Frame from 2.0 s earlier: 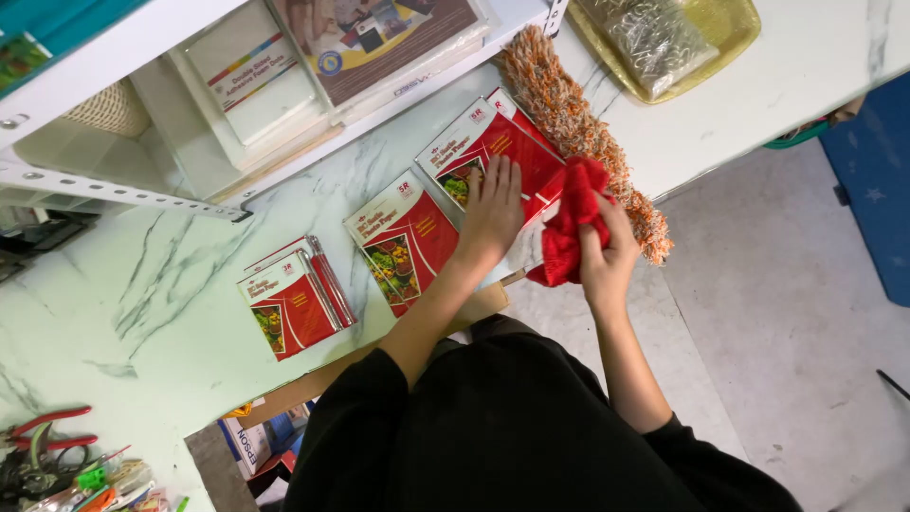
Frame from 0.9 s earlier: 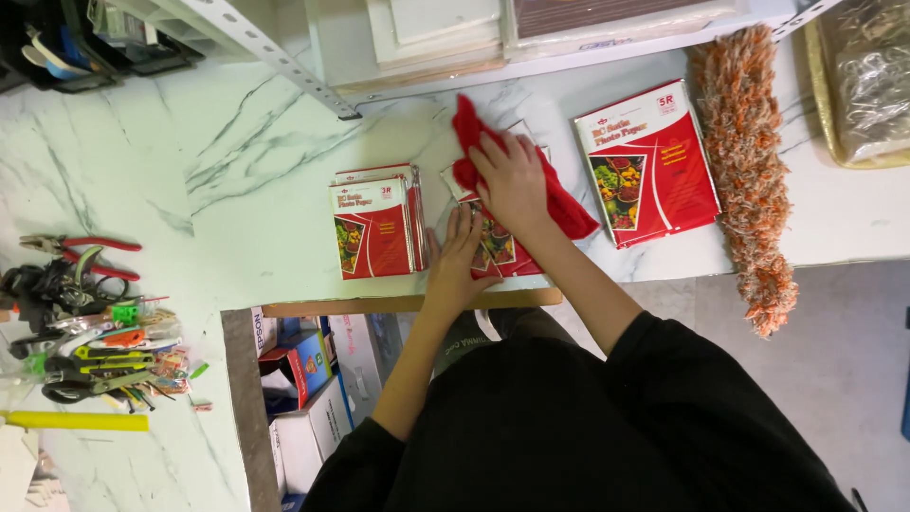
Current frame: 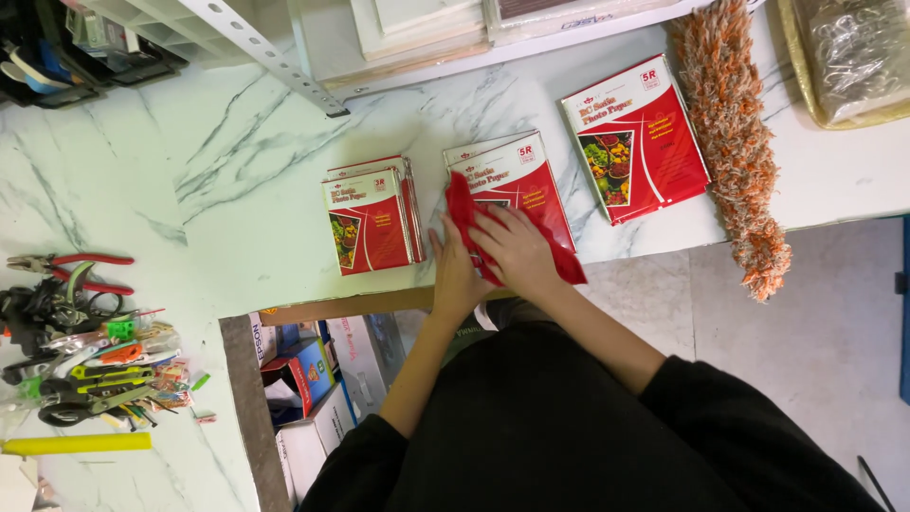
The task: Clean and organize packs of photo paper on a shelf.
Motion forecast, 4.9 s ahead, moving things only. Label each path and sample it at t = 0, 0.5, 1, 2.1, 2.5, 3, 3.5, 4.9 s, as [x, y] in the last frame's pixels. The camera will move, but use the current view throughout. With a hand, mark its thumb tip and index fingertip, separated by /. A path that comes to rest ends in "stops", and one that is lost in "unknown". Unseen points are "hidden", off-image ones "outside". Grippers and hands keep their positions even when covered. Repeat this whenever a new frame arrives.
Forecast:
red cloth: [495, 239] [526, 242] [598, 217] [562, 177] [576, 203] [703, 209] [500, 223] [503, 179]
large red photo paper pack: [509, 203] [509, 203] [513, 207] [511, 204] [633, 102] [644, 117] [645, 139] [645, 139]
left hand: [511, 276]/[444, 213] [511, 282]/[482, 216] [531, 271]/[529, 218] [480, 215]/[497, 203] [607, 148]/[604, 115] [655, 188]/[683, 143] [494, 246]/[467, 207] [505, 265]/[467, 206]
right hand: [487, 257]/[472, 229] [549, 257]/[542, 229] [620, 222]/[628, 197] [579, 216]/[580, 185] [601, 233]/[607, 203] [737, 227]/[760, 200] [511, 243]/[497, 206] [493, 177]/[493, 145]

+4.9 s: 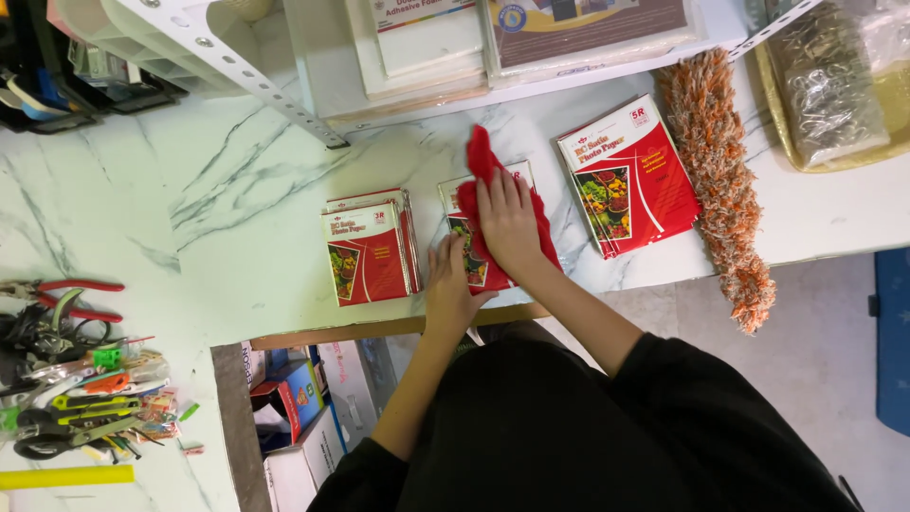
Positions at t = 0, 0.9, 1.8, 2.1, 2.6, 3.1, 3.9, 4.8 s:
red cloth: [495, 206] [521, 299] [495, 213] [530, 184] [482, 205] [452, 224] stops
large red photo paper pack: [493, 228] [493, 228] [507, 210] [502, 253] [452, 211] [527, 201] hidden hidden
stack of large red photo paper packs: hidden hidden hidden hidden hidden hidden [626, 167] [648, 163]
left hand: [497, 293]/[461, 236] [487, 285]/[479, 229] [501, 271]/[489, 216] [491, 292]/[475, 247] [447, 282]/[427, 245] [515, 265]/[553, 235] [594, 196]/[591, 185] [607, 203]/[585, 162]
right hand: [486, 208]/[487, 177] [536, 305]/[513, 287] [529, 251]/[535, 217] [539, 200]/[540, 175] [496, 230]/[494, 203] [579, 211]/[568, 183] [663, 142]/[671, 135] [685, 182]/[704, 134]

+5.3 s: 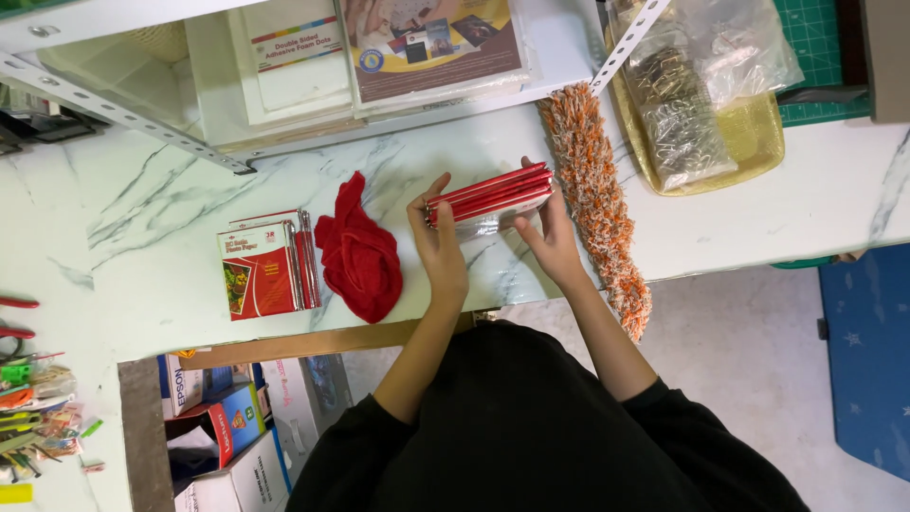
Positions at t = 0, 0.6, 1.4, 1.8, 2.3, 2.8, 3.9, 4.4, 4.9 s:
stack of large red photo paper packs: [489, 198] [474, 203] [478, 211] [477, 215] [482, 214] [485, 219] [492, 219] [480, 196] [403, 77]
left hand: [446, 206]/[440, 194] [424, 216]/[401, 182] [423, 210]/[436, 199] [448, 217]/[439, 206] [454, 218]/[444, 197] [449, 216]/[446, 200] [467, 245]/[439, 216] [460, 237]/[435, 210] [381, 121]/[370, 112]
right hand: [510, 221]/[536, 166] [538, 182]/[520, 163] [539, 184]/[518, 196] [541, 186]/[518, 192] [533, 205]/[512, 182] [539, 205]/[518, 171] [503, 238]/[515, 208] [504, 235]/[518, 206] [450, 115]/[455, 93]

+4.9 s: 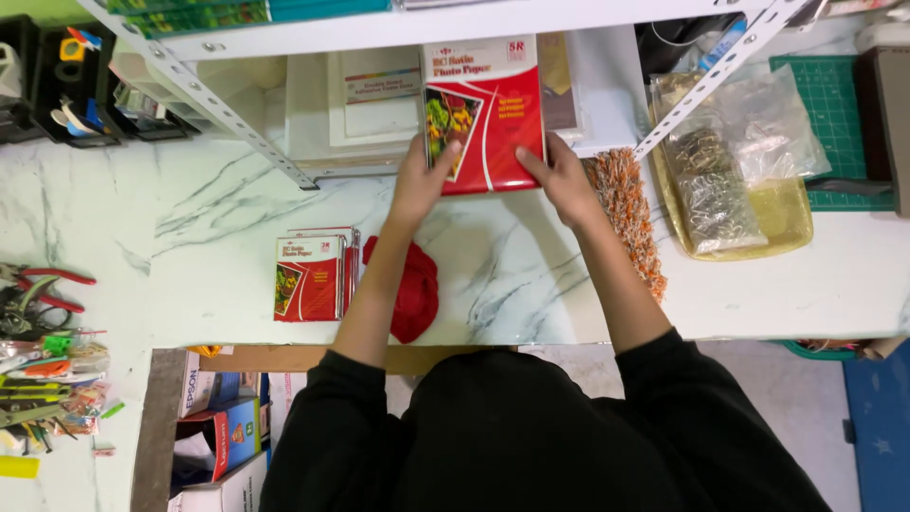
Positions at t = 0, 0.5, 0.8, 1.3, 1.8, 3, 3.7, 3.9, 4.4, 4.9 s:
red cloth: [409, 289] [409, 289] [409, 289] [409, 289] [409, 289] [259, 238] [254, 258] [270, 242] [315, 214] [300, 255]
stack of large red photo paper packs: [483, 114] [475, 87] [473, 92] [470, 85] [448, 122] stops
small red photo paper pack: [307, 279] [307, 279] [307, 279] [307, 279] [307, 279] [307, 279] [307, 279] [307, 279] [284, 276] [314, 263]
left hand: [456, 148]/[444, 140] [439, 94]/[433, 86] [440, 100]/[431, 92] [439, 97]/[430, 90] [387, 164]/[386, 149] [296, 317]/[259, 274] [298, 314]/[264, 277] [302, 313]/[255, 269] [286, 316]/[263, 287] [278, 287]/[296, 288]
right hand: [518, 151]/[523, 134] [505, 82]/[506, 87] [503, 89]/[507, 98] [496, 92]/[515, 97] [433, 187]/[433, 146] [272, 265]/[266, 245] [275, 285]/[268, 258] [283, 253]/[277, 235] [321, 219]/[318, 183] [321, 277]/[314, 251]

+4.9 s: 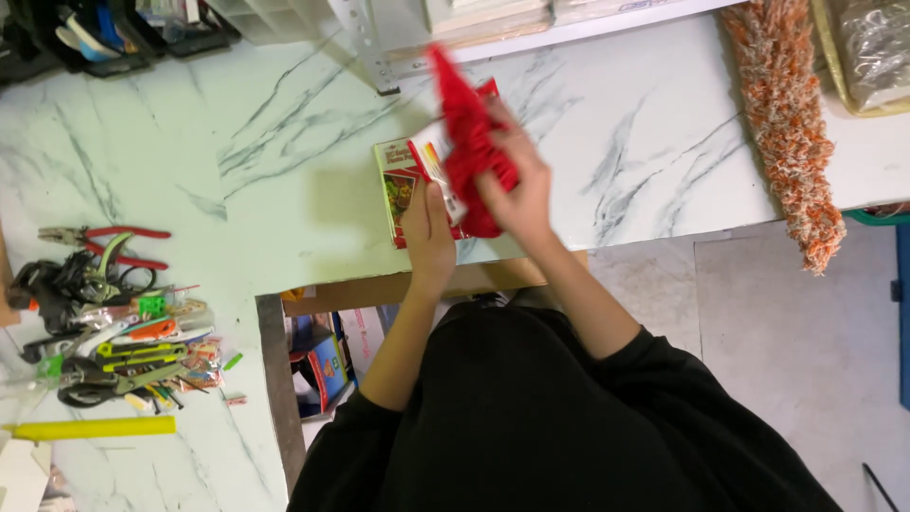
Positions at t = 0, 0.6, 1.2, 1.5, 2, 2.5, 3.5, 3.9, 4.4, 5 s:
red cloth: [472, 142] [631, 138] [399, 135] [387, 191] [442, 195] [461, 200] [572, 157] [660, 163] [420, 188] [394, 161]
small red photo paper pack: [458, 159] [550, 173] [545, 170] [545, 170] [545, 170] [545, 170] [545, 170] hidden hidden hidden
small red photo paper pack: [409, 192] [409, 192] [409, 192] [409, 192] [409, 192] [409, 192] [529, 174] [550, 172] stops
left hand: [434, 188]/[444, 189] [560, 218]/[559, 187] [443, 228]/[384, 190] [429, 217]/[348, 181] [442, 230]/[392, 171] [448, 227]/[404, 173] [517, 201]/[513, 177] [552, 222]/[572, 192] [445, 234]/[395, 200] [435, 231]/[409, 206]
right hand: [490, 170]/[487, 136] [638, 139]/[652, 113] [405, 154]/[391, 127] [413, 215]/[393, 198] [459, 203]/[439, 191] [486, 207]/[472, 191] [583, 168]/[591, 138] [669, 159]/[682, 139] [440, 214]/[416, 171] [406, 180]/[385, 160]

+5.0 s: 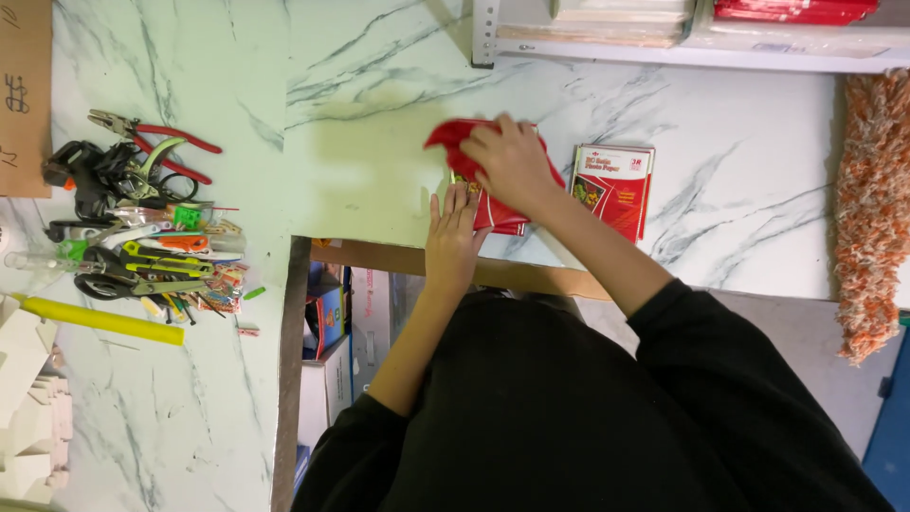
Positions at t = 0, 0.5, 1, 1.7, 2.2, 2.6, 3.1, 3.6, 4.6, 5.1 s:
red cloth: [472, 149] [507, 227] [575, 240] [593, 196] [718, 257] [604, 209] [500, 142] [498, 164] [571, 245] [611, 197]
small red photo paper pack: [488, 182] [488, 182] [496, 194] [575, 193] [622, 200] stops
small red photo paper pack: hidden hidden hidden [492, 189] [492, 189] [492, 189] [492, 189] [492, 189] [493, 185] [540, 213]
left hand: [489, 228]/[471, 197] [476, 218]/[460, 166] [498, 245]/[500, 195] [535, 213]/[547, 221] [628, 245]/[642, 205] [555, 233]/[545, 188] [493, 236]/[481, 212] [495, 233]/[483, 214] [494, 232]/[485, 188] [507, 226]/[520, 239]
right hand: [478, 172]/[464, 147] [486, 244]/[473, 220] [586, 249]/[582, 218] [591, 228]/[608, 197] [723, 261]/[745, 247] [613, 227]/[622, 194] [499, 147]/[494, 119] [498, 157]/[489, 131] [592, 252]/[577, 222] [612, 214]/[621, 178]

